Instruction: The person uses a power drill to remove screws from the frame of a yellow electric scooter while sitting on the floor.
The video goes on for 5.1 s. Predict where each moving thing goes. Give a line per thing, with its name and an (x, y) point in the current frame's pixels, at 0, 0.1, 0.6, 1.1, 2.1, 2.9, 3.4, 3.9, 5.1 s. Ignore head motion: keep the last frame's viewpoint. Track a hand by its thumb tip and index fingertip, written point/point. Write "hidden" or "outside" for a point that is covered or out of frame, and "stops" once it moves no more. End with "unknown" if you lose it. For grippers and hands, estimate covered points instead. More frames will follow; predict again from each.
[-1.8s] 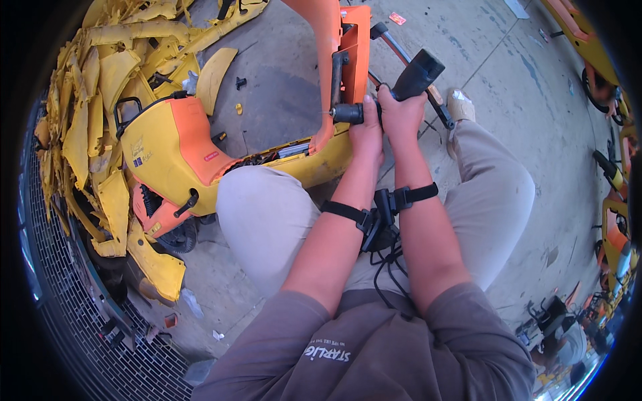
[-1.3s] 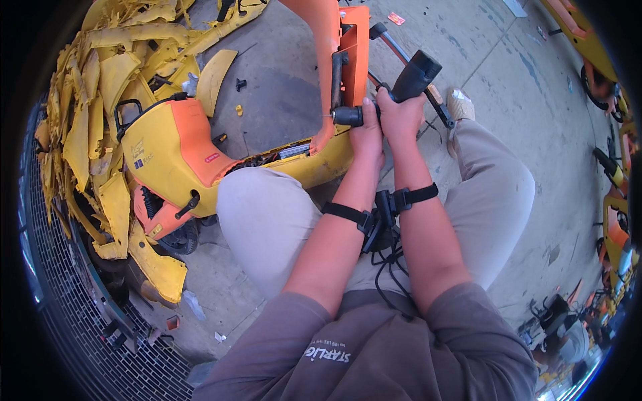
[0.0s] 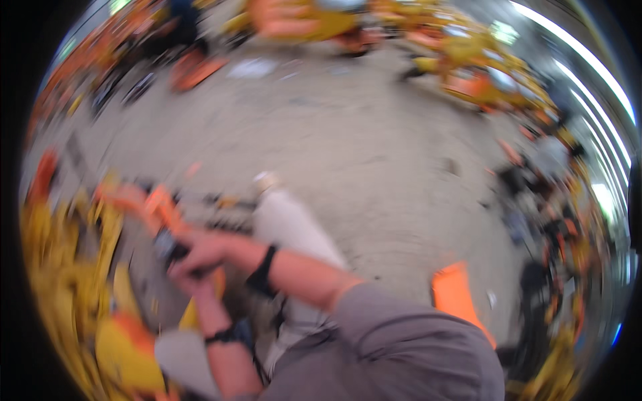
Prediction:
blue and black cordless drill: (177, 255) (193, 247) (213, 248) (204, 245) (200, 245) (202, 243) stops
left hand: (174, 257)/(181, 240) (179, 255)/(185, 237) (200, 257)/(204, 243) (193, 252)/(197, 236) (193, 252)/(201, 249) (190, 251)/(200, 251) (191, 252)/(201, 253) (190, 250)/(199, 250) (191, 251)/(199, 248)
right hand: (183, 270)/(173, 250) (186, 253)/(175, 245) (195, 253)/(187, 241) (183, 189)/(180, 241) (176, 206)/(184, 241) (182, 202)/(186, 237) stops

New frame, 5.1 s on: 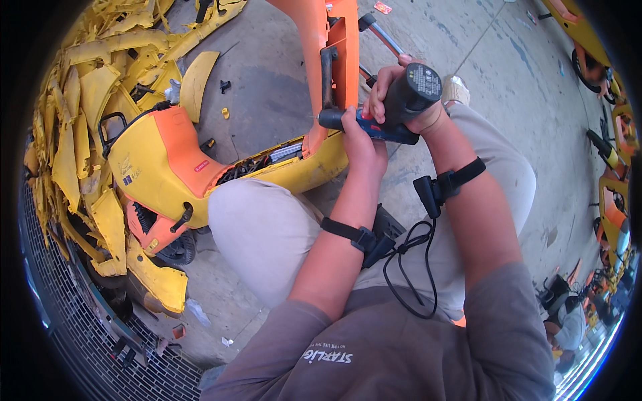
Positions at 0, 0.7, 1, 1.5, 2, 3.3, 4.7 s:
blue and black cordless drill: (389, 115) (385, 106) (382, 104) (378, 108) (380, 106) (385, 107) (426, 173)
left hand: (347, 105)/(362, 109) (341, 100)/(356, 102) (341, 96)/(355, 103) (340, 101)/(353, 110) (342, 99)/(353, 111) (346, 98)/(360, 103) (419, 150)/(416, 127)
right hand: (408, 55)/(383, 95) (406, 47)/(384, 85) (404, 42)/(378, 83) (397, 44)/(367, 84) (398, 43)/(368, 75) (406, 43)/(380, 83) (427, 162)/(409, 188)

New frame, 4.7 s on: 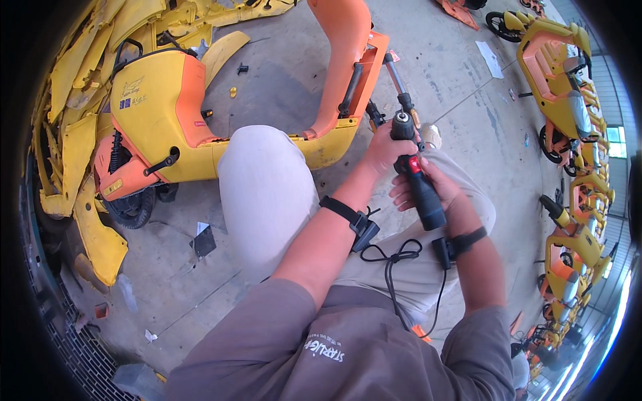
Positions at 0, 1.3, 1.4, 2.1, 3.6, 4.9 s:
blue and black cordless drill: (413, 168) (378, 135) (378, 135) (371, 129) (373, 131) (377, 131)
left hand: (413, 147)/(413, 132) (376, 113)/(373, 122) (376, 113)/(373, 121) (369, 110)/(366, 116) (369, 110)/(367, 117) (375, 112)/(373, 121)
right hand: (417, 159)/(393, 183) (357, 144)/(361, 151) (357, 145)/(361, 151) (351, 137)/(355, 145) (354, 138)/(361, 150) (360, 138)/(364, 151)

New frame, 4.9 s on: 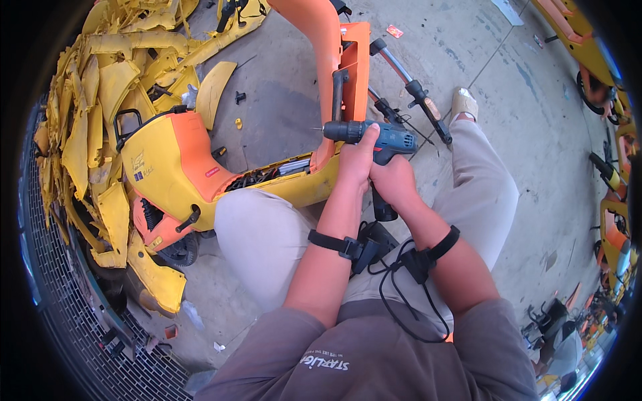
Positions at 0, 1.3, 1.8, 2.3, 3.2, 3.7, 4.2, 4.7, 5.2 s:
blue and black cordless drill: (385, 142) (389, 128) (391, 128) (387, 129) (390, 118) (389, 130) (392, 129) (390, 132) (392, 137)
left hand: (375, 123)/(378, 129) (378, 108)/(381, 115) (380, 110)/(382, 117) (379, 111)/(380, 117) (378, 100)/(380, 107) (381, 113)/(378, 115) (386, 113)/(380, 115) (386, 117)/(376, 117) (384, 121)/(378, 123)
right hand: (365, 157)/(378, 164) (370, 144)/(383, 154) (371, 145)/(385, 154) (370, 145)/(384, 154) (371, 137)/(386, 145) (371, 147)/(382, 152) (373, 146)/(380, 151) (372, 149)/(380, 152) (373, 154)/(383, 159)

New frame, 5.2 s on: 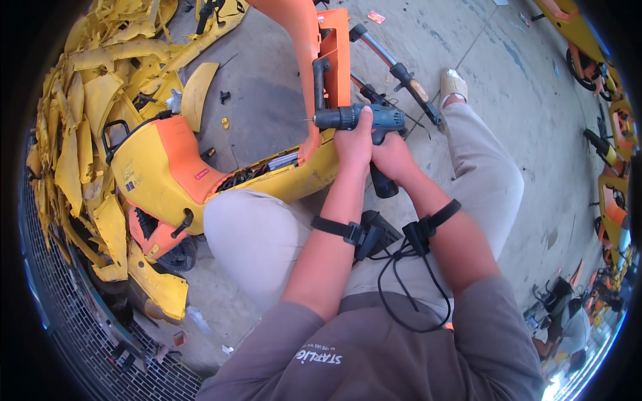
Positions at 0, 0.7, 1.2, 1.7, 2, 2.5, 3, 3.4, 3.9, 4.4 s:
blue and black cordless drill: (377, 122) (374, 108) (371, 112) (376, 122) (375, 108) (375, 109) (375, 113) (368, 110) (364, 117) (368, 122)
left hand: (367, 107)/(363, 110) (367, 96)/(362, 99) (361, 98)/(358, 100) (366, 108)/(363, 110) (367, 97)/(361, 97) (368, 98)/(363, 99) (368, 101)/(361, 101) (357, 98)/(357, 100) (349, 101)/(357, 103) (352, 105)/(358, 107)
right hand: (359, 142)/(370, 146) (356, 130)/(368, 136) (354, 133)/(365, 133) (360, 142)/(370, 141) (357, 132)/(368, 127) (358, 134)/(367, 134) (358, 136)/(369, 133) (353, 133)/(368, 133) (349, 136)/(374, 134) (350, 140)/(375, 141)

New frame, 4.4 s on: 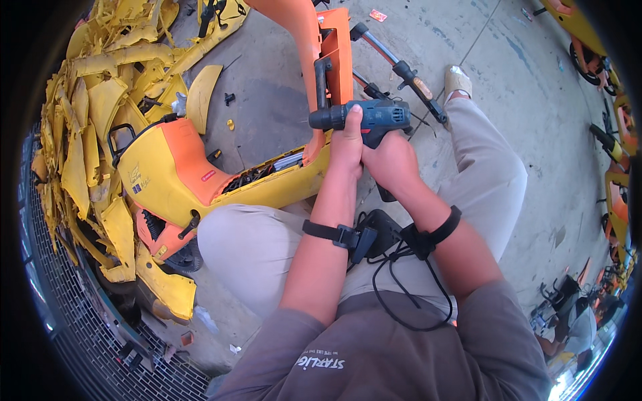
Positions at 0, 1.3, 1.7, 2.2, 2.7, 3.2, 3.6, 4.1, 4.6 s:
blue and black cordless drill: (373, 120) (377, 112) (378, 126) (382, 125) (377, 129) (363, 186) (321, 172) (310, 171) (308, 157)
left hand: (357, 103)/(364, 105) (362, 97)/(366, 103) (364, 110)/(368, 118) (371, 107)/(371, 113) (365, 113)/(366, 122) (335, 165)/(383, 159) (296, 153)/(317, 150) (332, 191)/(331, 167) (326, 167)/(326, 160)
right hand: (355, 139)/(381, 140) (360, 137)/(380, 136) (363, 150)/(381, 150) (363, 144)/(374, 145) (361, 153)/(373, 150) (345, 217)/(335, 188) (333, 191)/(348, 174) (307, 208)/(329, 175) (314, 161)/(310, 173)

